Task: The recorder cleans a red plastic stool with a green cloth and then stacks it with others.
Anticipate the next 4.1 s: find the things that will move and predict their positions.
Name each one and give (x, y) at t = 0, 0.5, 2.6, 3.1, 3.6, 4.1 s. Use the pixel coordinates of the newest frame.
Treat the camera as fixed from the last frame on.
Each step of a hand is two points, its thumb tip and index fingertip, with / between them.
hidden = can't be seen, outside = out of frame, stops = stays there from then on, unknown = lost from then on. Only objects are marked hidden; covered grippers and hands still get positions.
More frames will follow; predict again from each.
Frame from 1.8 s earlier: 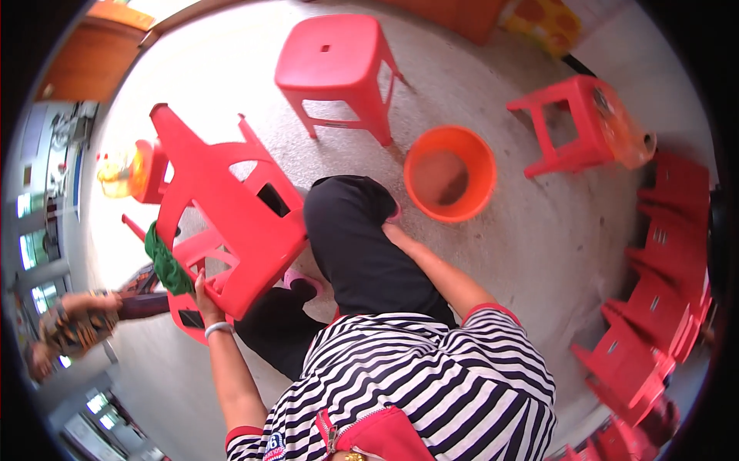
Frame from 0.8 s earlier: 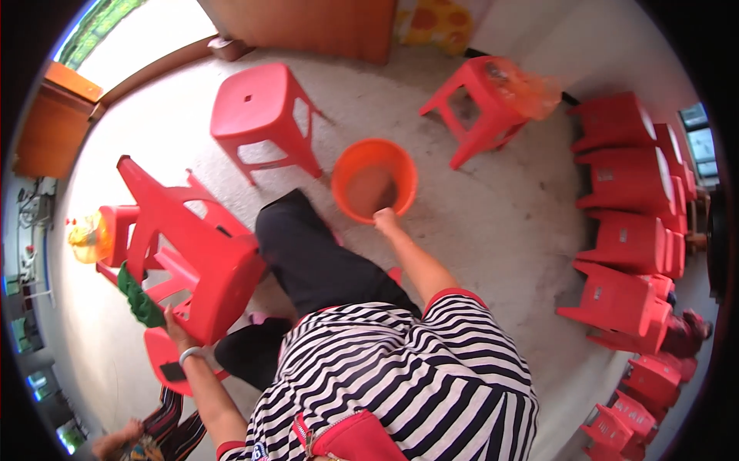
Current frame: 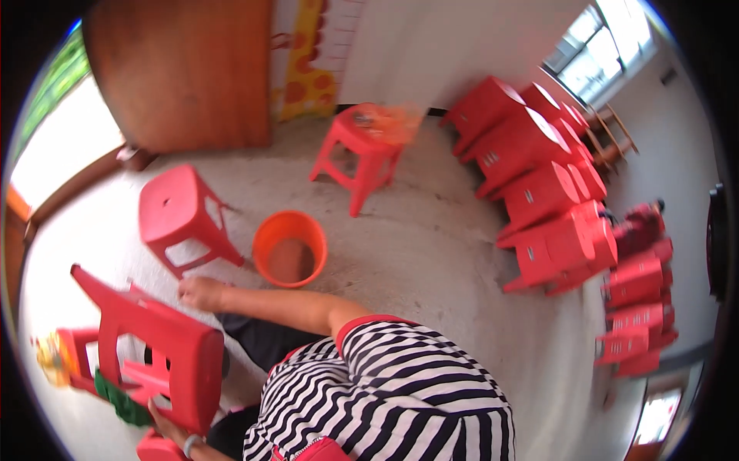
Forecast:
red plastic stool: (156, 352) (149, 361) (150, 356) (151, 381) stops
green cloth: (122, 401) (108, 404) (101, 393) (81, 313) (108, 370) (113, 389)
left hand: (148, 402)/(146, 400) (152, 353)/(147, 349) (159, 391)/(142, 409) (161, 413)/(145, 429) (158, 409)/(148, 426) (161, 415)/(150, 426)
right hand: (189, 299)/(187, 298) (463, 275)/(466, 268) (133, 410)/(120, 404) (72, 305)/(73, 294) (121, 397)/(105, 384) (123, 392)/(112, 389)

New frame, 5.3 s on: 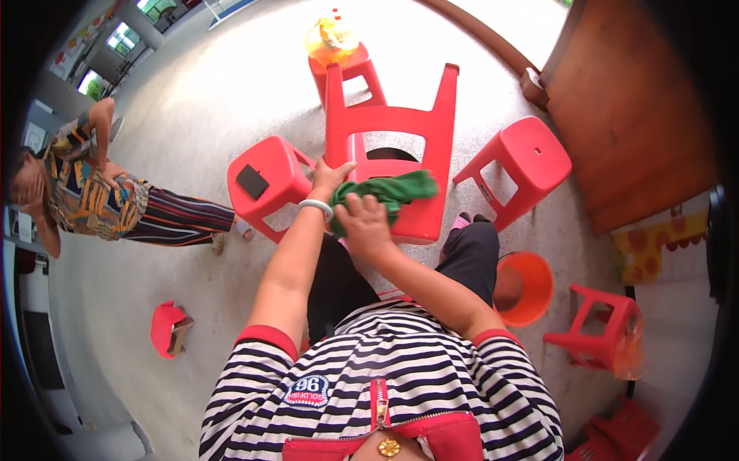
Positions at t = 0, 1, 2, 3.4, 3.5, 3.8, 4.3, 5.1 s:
red plastic stool: (387, 167) (390, 151) (385, 158) (385, 158) (385, 158) (385, 161) (386, 152) (408, 154)
green cloth: (383, 194) (434, 142) (455, 124) (444, 109) (442, 139) (437, 202) (464, 210) (497, 187)
left hand: (351, 164)/(329, 156) (355, 153)/(343, 145) (349, 160)/(336, 155) (351, 159)/(333, 154) (351, 156)/(327, 150) (354, 155)/(317, 149) (430, 143)/(422, 156) (343, 149)/(360, 154)
right hand: (346, 227)/(339, 207) (443, 155)/(453, 140) (439, 145)/(458, 142) (430, 118)/(457, 113) (427, 150)/(455, 141) (421, 213)/(451, 203) (470, 202)/(470, 198) (500, 187)/(504, 176)

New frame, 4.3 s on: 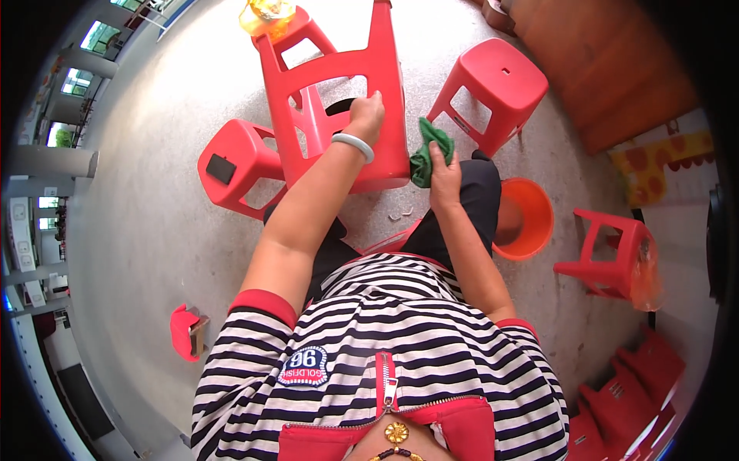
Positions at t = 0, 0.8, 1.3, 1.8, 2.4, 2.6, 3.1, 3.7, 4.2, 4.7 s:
red plastic stool: (335, 109) (362, 104) (377, 108) (369, 108) (375, 106) (370, 105) (380, 103) (388, 102) (377, 103) (379, 102)
green cloth: (430, 152) (456, 123) (303, 119) (369, 57) (318, 81) (343, 70) (349, 72) (339, 155) (304, 104) (343, 154)
left hand: (379, 88)/(377, 103) (293, 117)/(312, 117) (312, 130)/(324, 119) (302, 128)/(327, 131) (309, 129)/(327, 134) (306, 128)/(328, 134) (314, 124)/(333, 132) (323, 125)/(338, 133) (310, 127)/(328, 132) (311, 126)/(329, 129)
right hand: (435, 143)/(435, 138) (459, 122)/(464, 109) (310, 133)/(296, 118) (381, 46)/(382, 37) (311, 80)/(305, 77) (351, 58)/(346, 53) (335, 70)/(331, 64) (367, 161)/(347, 154) (326, 112)/(318, 100) (366, 168)/(353, 164)

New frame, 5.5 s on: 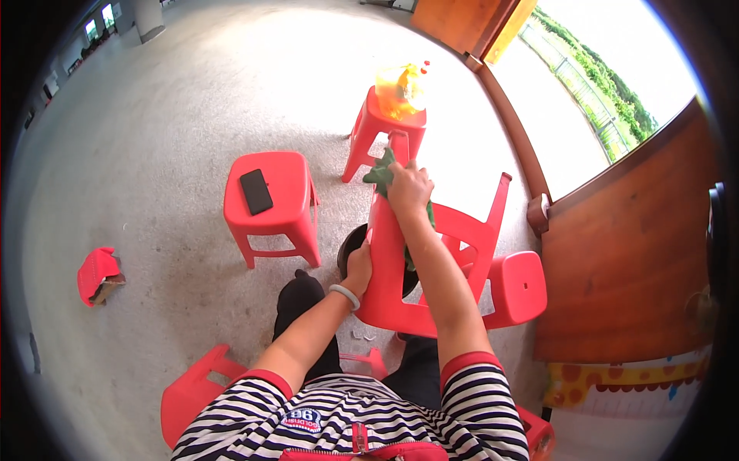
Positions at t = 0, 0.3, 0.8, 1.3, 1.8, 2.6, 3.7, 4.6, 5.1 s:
green cloth: (388, 175) (401, 143) (407, 149) (428, 153) (413, 155) (467, 180) (445, 275) (483, 235) (425, 316)
left hand: (362, 238)/(375, 250) (375, 242)/(383, 258) (376, 245)/(383, 261) (378, 244)/(388, 261) (376, 245)/(385, 263) (369, 237)/(375, 249) (400, 231)/(370, 212) (393, 240)/(375, 198) (396, 232)/(390, 191)
right hand: (392, 182)/(394, 172) (407, 147)/(416, 140) (400, 146)/(420, 146) (427, 145)/(432, 158) (407, 157)/(419, 147) (482, 158)/(488, 165) (429, 302)/(439, 284) (490, 244)/(499, 242) (418, 337)/(436, 324)

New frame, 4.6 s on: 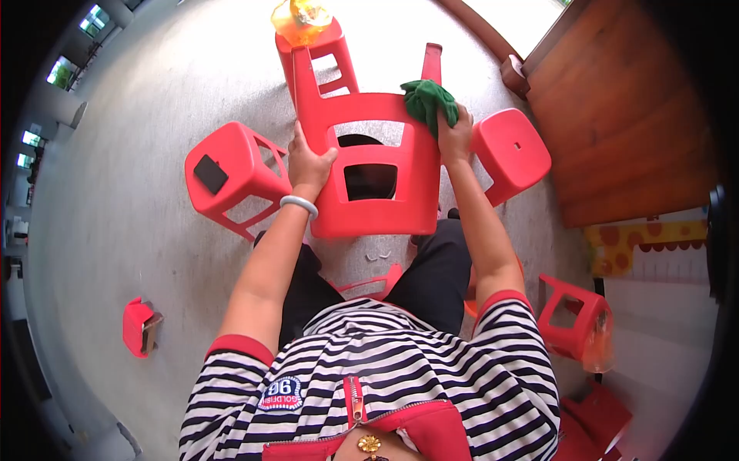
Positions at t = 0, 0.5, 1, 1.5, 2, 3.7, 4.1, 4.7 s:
green cloth: (428, 103) (394, 210) (434, 193) (423, 136) (462, 84) (456, 92) (458, 93) (475, 92)
left hand: (333, 150)/(296, 121) (335, 141)/(309, 108) (337, 145)/(313, 102) (326, 128)/(330, 91) (325, 123)/(333, 93) (321, 126)/(336, 97) (323, 128)/(338, 97) (327, 124)/(344, 95)
right hand: (440, 109)/(451, 103) (398, 235)/(409, 214) (460, 187)/(464, 174) (420, 154)/(428, 135) (465, 93)/(473, 86) (463, 95)/(470, 86) (467, 94)/(474, 85) (478, 94)/(487, 86)

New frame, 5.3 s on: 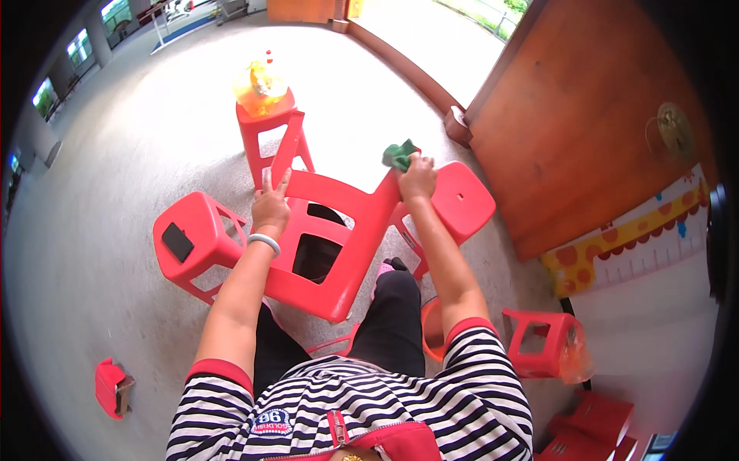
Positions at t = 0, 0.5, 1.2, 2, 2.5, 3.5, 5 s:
green cloth: (400, 156) (398, 161) (405, 145) (400, 143) (370, 188) (406, 192) (395, 213)
right hand: (399, 168)/(411, 160) (402, 164)/(414, 159) (412, 150)/(422, 144) (403, 147)/(416, 144) (378, 202)/(385, 190) (406, 178)/(408, 183) (394, 206)/(397, 205)

